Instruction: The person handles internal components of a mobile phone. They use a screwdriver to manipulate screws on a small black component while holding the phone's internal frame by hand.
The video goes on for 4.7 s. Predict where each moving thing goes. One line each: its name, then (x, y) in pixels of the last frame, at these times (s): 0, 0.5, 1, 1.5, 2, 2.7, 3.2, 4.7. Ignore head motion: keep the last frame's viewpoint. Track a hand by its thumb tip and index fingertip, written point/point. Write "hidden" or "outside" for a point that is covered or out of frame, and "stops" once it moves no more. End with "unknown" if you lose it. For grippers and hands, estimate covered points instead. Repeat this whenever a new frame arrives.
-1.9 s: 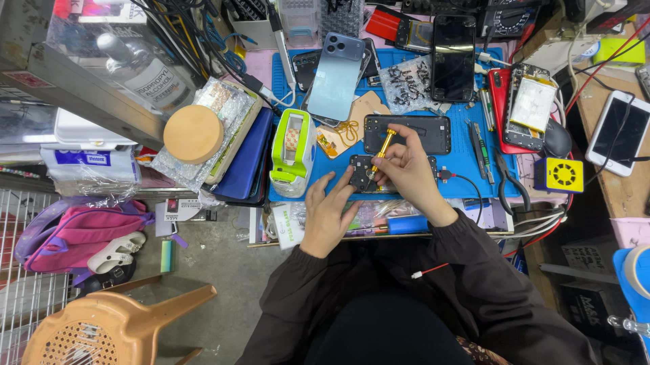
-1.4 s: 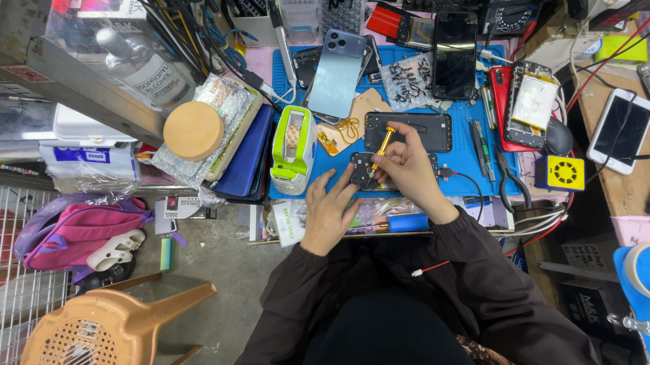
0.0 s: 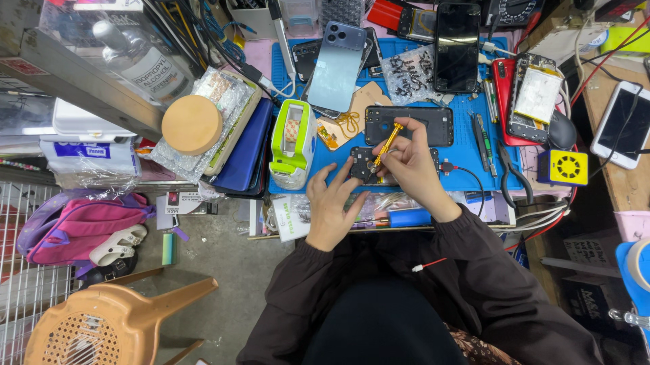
gold precision screwdriver: (386, 147) (394, 147) (389, 150) (377, 161) (372, 169) (373, 173) stops
left hand: (366, 195)/(358, 182) (366, 195)/(363, 184) (365, 195)/(360, 184) (363, 195)/(357, 183) (357, 191)/(356, 177) (353, 190)/(357, 175) stops
right hand: (384, 156)/(396, 122) (391, 156)/(409, 123) (385, 159)/(402, 126) (377, 176)/(387, 147) (372, 183)/(376, 158) (376, 187)/(382, 169) (365, 179)/(376, 160) (367, 185)/(375, 164)

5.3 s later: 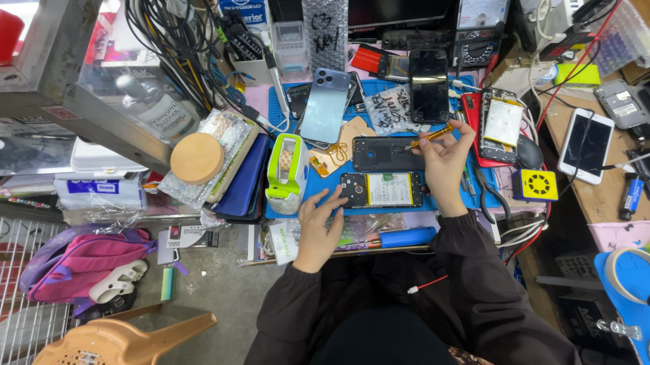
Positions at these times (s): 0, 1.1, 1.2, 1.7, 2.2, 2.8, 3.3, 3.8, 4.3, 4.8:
gold precision screwdriver: (433, 136) (367, 171) (366, 171) (368, 170) (369, 173) (368, 178) (360, 186) (350, 198) (350, 192) (348, 193)
right hand: (424, 139)/(449, 122) (363, 174)/(374, 151) (363, 174)/(375, 151) (363, 173)/(376, 150) (367, 179)/(379, 150) (365, 187)/(379, 158) (361, 197)/(365, 173) (346, 204)/(346, 182) (354, 203)/(355, 186) (353, 198)/(351, 184)

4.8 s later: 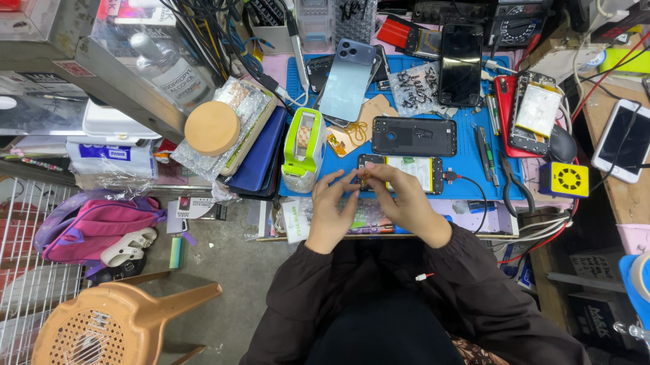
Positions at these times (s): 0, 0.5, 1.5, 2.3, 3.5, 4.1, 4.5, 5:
gold precision screwdriver: (366, 176) (378, 178) (360, 171) (350, 163) (366, 173) (368, 173) (366, 172) (376, 167)
left hand: (356, 196)/(357, 188) (356, 194)/(354, 183) (357, 196)/(359, 187) (356, 196)/(356, 188) (356, 197)/(357, 188) (358, 197)/(357, 190) (355, 196)/(346, 177) (357, 195)/(348, 178)
right hand: (371, 181)/(370, 166) (383, 185)/(387, 169) (367, 174)/(361, 158) (356, 175)/(349, 159) (368, 186)/(372, 165) (361, 181)/(365, 158) (359, 180)/(363, 159) (367, 177)/(376, 154)

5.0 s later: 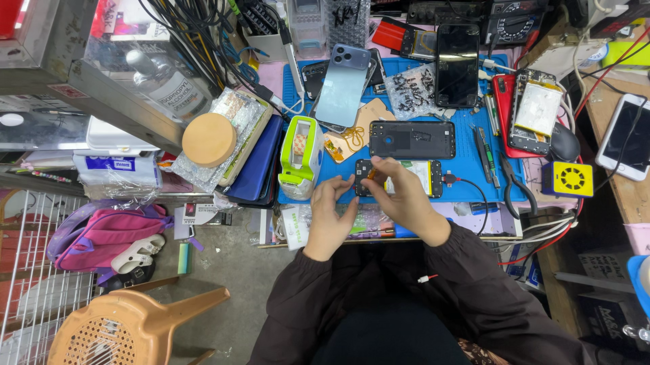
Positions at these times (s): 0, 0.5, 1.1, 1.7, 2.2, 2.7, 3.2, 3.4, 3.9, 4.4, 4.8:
gold precision screwdriver: (373, 174) (400, 157) (410, 152) (450, 137) (441, 133) (443, 143) (410, 167) (401, 165) (401, 160) (389, 174) (387, 176)
left hand: (356, 201)/(346, 185) (357, 199)/(352, 184) (357, 197)/(352, 178) (359, 197)/(357, 183) (391, 161)/(391, 147) (392, 141)/(395, 130) (363, 206)/(366, 189) stops
right hand: (364, 185)/(372, 162) (395, 163)/(416, 136) (410, 154)/(430, 130) (447, 141)/(476, 123) (435, 139)/(466, 118) (439, 147)/(469, 127) (408, 173)/(425, 141) (398, 175)/(413, 143) (397, 171)/(413, 144) (387, 183)/(397, 157) (389, 184)/(396, 161)

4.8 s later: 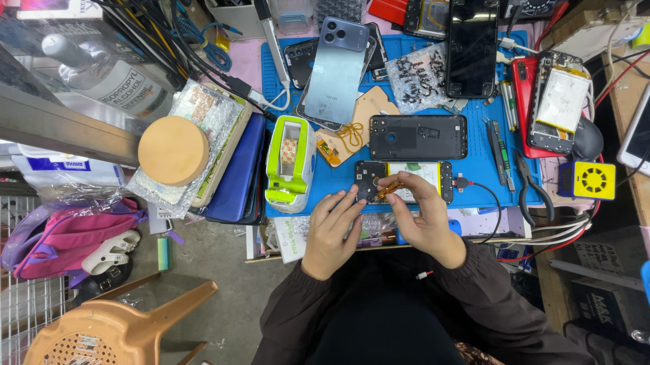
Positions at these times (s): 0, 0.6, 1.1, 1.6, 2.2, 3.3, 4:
gold precision screwdriver: (389, 189) (380, 198) (381, 197) (377, 189) (384, 184) (402, 181) (459, 159)
left hand: (358, 218)/(361, 201) (358, 216)/(361, 200) (378, 207)/(372, 193) (380, 204)/(365, 192) (373, 208)/(371, 185) (372, 212)/(371, 192) (388, 157)/(391, 151)
right hand: (390, 196)/(400, 173) (378, 205)/(383, 189) (383, 206)/(379, 190) (380, 206)/(375, 193) (378, 202)/(383, 183) (395, 190)/(418, 169) (451, 164)/(494, 141)

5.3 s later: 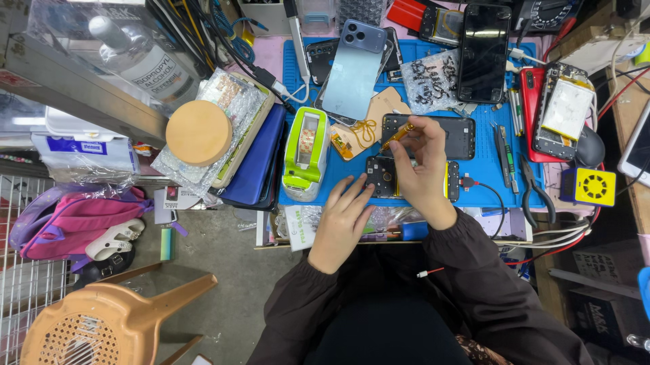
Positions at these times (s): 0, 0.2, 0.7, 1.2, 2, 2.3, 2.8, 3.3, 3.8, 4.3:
gold precision screwdriver: (397, 137) (396, 140) (391, 139) (398, 137) (386, 136) (390, 135) (385, 134) (382, 133) (396, 131) (397, 133)
left hand: (373, 208)/(372, 184) (374, 208)/(372, 185) (373, 208)/(371, 184) (373, 208)/(371, 184) (373, 208)/(371, 184) (374, 201)/(369, 176) (381, 143)/(370, 132) (380, 150)/(370, 131) (370, 156)/(369, 125) (355, 157)/(362, 152)
right hand: (393, 145)/(411, 120) (392, 148)/(409, 124) (383, 146)/(397, 125) (393, 147)/(412, 121) (383, 144)/(390, 123) (382, 145)/(388, 122) (379, 142)/(388, 122) (381, 141)/(385, 122) (394, 136)/(405, 116) (401, 134)/(414, 115)

